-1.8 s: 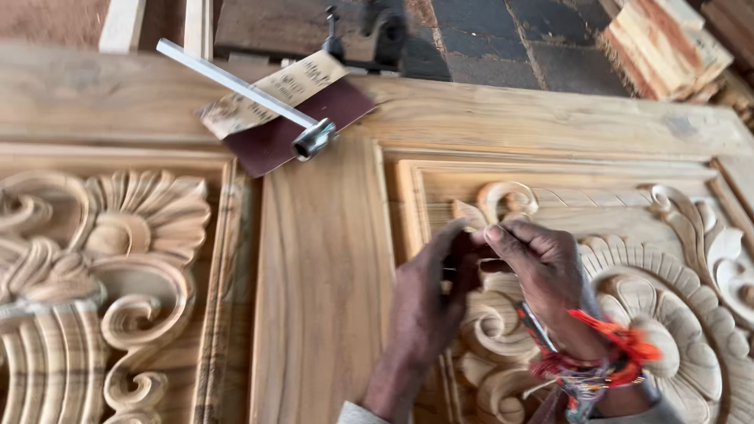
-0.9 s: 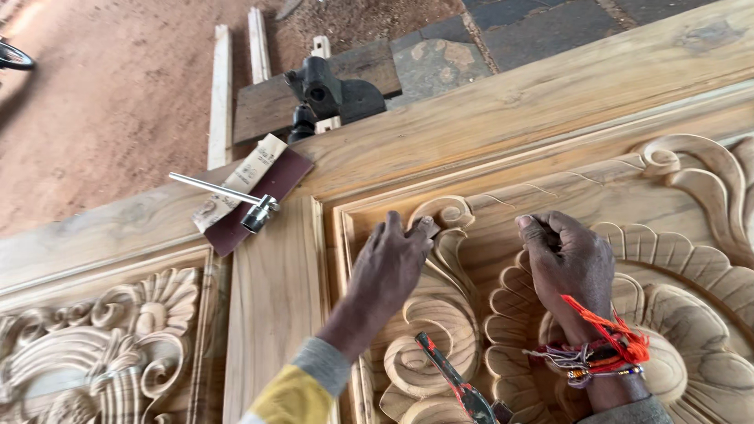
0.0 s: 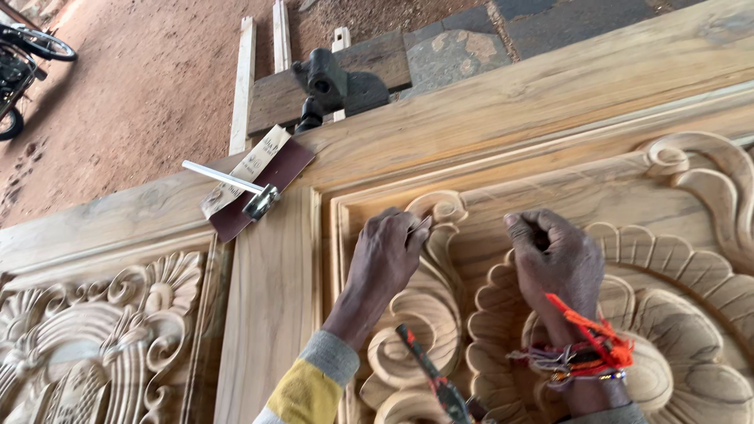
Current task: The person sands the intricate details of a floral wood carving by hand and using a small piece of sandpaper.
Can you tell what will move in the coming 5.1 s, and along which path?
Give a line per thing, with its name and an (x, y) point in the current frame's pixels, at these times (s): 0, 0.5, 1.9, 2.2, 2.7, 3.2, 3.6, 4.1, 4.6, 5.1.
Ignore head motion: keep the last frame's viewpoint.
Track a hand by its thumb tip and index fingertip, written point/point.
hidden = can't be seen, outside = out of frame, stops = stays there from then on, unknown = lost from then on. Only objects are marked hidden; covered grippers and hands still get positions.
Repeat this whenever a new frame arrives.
left hand: (422, 232)/(414, 235) (420, 220)/(417, 219) (430, 229)/(429, 222) (428, 232)/(427, 219) (420, 224)/(423, 216) (429, 229)/(426, 232) (414, 222)/(425, 219) (413, 220)/(425, 223) (407, 224)/(403, 222) (420, 219)/(413, 215)

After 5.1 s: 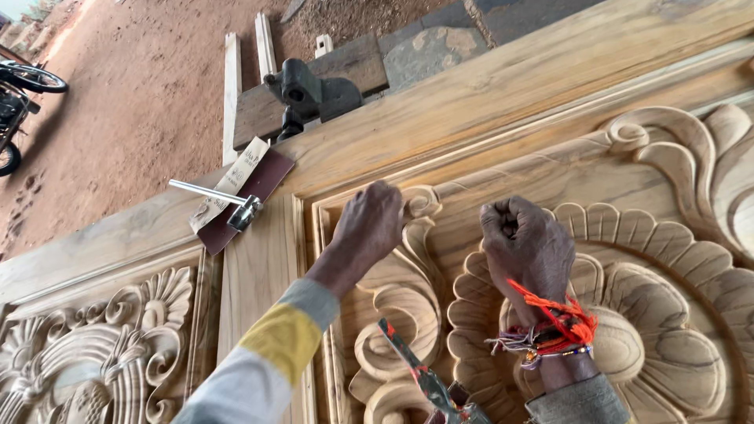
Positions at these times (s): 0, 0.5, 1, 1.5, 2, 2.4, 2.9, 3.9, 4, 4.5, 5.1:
small folded sandpaper piece: hidden hidden hidden hidden hidden hidden (327, 212) (358, 233) (357, 241) (344, 219) outside
left hand: (399, 216)/(392, 212) (398, 224)/(390, 223) (405, 225)/(394, 229) (398, 235)/(390, 231) (402, 214)/(396, 220) (403, 217)/(405, 224) (318, 210)/(325, 217) (347, 248)/(351, 226) (347, 246)/(350, 230) (344, 247)/(323, 226) (392, 362)/(354, 325)
right hand: (484, 210)/(493, 218) (489, 208)/(496, 218) (485, 211)/(492, 220) (485, 214)/(492, 222) (485, 218)/(492, 227) (484, 217)/(494, 222) (493, 220)/(499, 223) (497, 221)/(508, 224) (479, 222)/(491, 220) (374, 209)/(368, 203) outside

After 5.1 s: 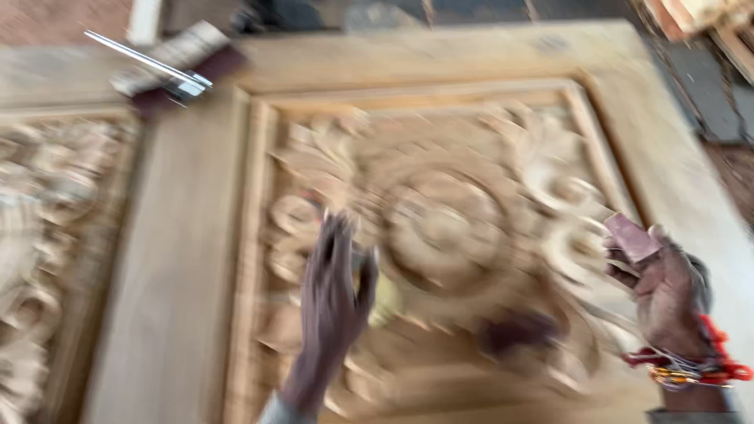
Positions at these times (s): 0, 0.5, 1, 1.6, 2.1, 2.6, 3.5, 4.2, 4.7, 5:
small folded sandpaper piece: (633, 238) (654, 382) (689, 339) (728, 356) (565, 377) (560, 403) hidden hidden hidden (422, 355)
larger folded maroon sandpaper piece: (518, 333) (511, 381) outside outside outside outside outside outside outside outside
left hand: (371, 253)/(350, 220) (584, 412)/(541, 349) outside/(623, 410) outside (492, 411)/(447, 408) (466, 410)/(423, 407) (460, 407)/(428, 403) (458, 412)/(429, 402) (464, 417)/(434, 408) (466, 419)/(436, 410)
right hand: (651, 241)/(626, 236) (662, 392)/(653, 382) (693, 346)/(693, 337) (734, 358)/(723, 332) (571, 378)/(558, 369) (574, 402)/(555, 397) (498, 376)/(512, 365) (508, 376)/(512, 363) (496, 375)/(499, 355) (425, 361)/(427, 345)

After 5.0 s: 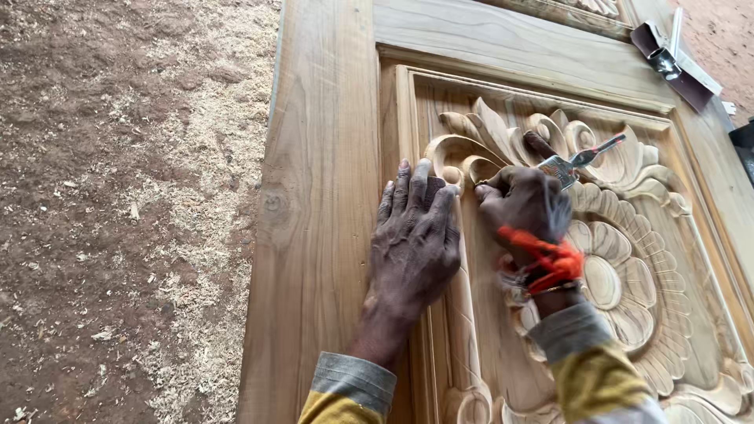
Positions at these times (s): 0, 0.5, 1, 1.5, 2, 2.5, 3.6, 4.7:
small folded sandpaper piece: (483, 186) (474, 298) (483, 387) (469, 325) (482, 375) hidden (481, 375) (515, 360)
larger folded maroon sandpaper piece: (432, 192) (427, 186) (424, 186) (416, 187) (418, 182) (414, 185) (414, 185) (427, 194)
left hand: (449, 212)/(448, 182) (445, 219)/(447, 183) (441, 207)/(441, 174) (435, 208)/(433, 177) (431, 205)/(430, 175) (435, 206)/(433, 173) (432, 203)/(428, 178) (443, 218)/(441, 187)
right hand: (478, 188)/(492, 192) (490, 318)/(487, 309) (493, 381)/(495, 372) (483, 345)/(490, 342) (482, 363)/(489, 353) (493, 359)/(496, 350) (490, 375)/(489, 364) (520, 381)/(514, 367)

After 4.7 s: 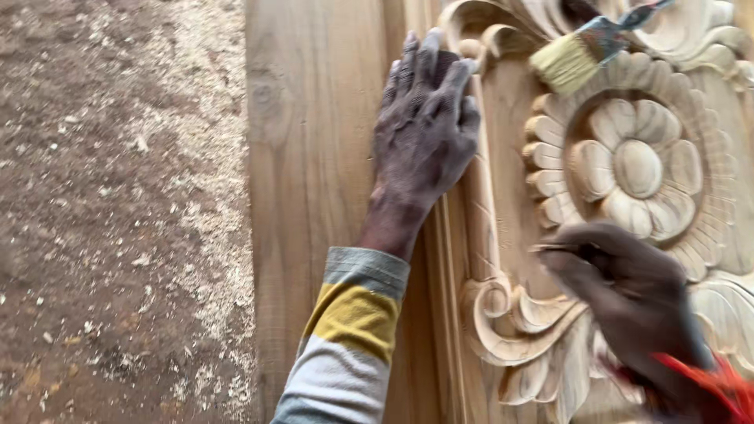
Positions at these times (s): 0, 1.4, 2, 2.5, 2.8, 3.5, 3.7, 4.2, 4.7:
small folded sandpaper piece: (544, 249) (473, 351) (470, 353) (445, 302) (469, 357) (465, 166) (473, 229) (457, 97) (440, 8)
larger folded maroon sandpaper piece: (444, 67) (449, 71) (461, 64) (448, 56) (442, 50) (372, 54) (382, 47) (378, 47) (373, 40)
left hand: (464, 96)/(462, 56) (472, 97)/(468, 59) (479, 101)/(481, 59) (471, 107)/(476, 58) (459, 96)/(464, 53) (393, 85)/(386, 28) (399, 80)/(393, 26) (390, 75)/(380, 24) (381, 64)/(372, 14)
right hand: (549, 269)/(542, 255) (480, 358)/(487, 357) (475, 375)/(483, 357) (440, 312)/(450, 314) (473, 333)/(482, 341) (479, 201)/(496, 207) (464, 217)/(477, 223) (458, 103)/(479, 115) (440, 61)/(451, 64)

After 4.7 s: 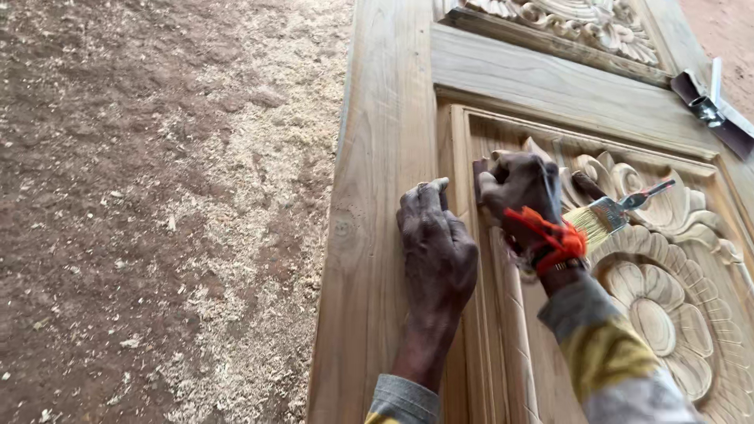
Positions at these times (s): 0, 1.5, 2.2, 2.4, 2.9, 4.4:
small folded sandpaper piece: (479, 177) (525, 343) (492, 232) (505, 282) (446, 222) (502, 291)
larger folded maroon sandpaper piece: (439, 198) (440, 89) (460, 97) (462, 98) (462, 105) (470, 88)
left hand: (445, 213)/(440, 182) (438, 95)/(442, 84) (457, 106)/(458, 98) (460, 102)/(459, 97) (460, 106)/(459, 104) (465, 88)/(471, 80)
right hand: (479, 210)/(486, 213) (532, 358)/(539, 327) (497, 236)/(499, 235) (514, 283)/(521, 276) (456, 230)/(451, 224) (470, 231)/(469, 219)

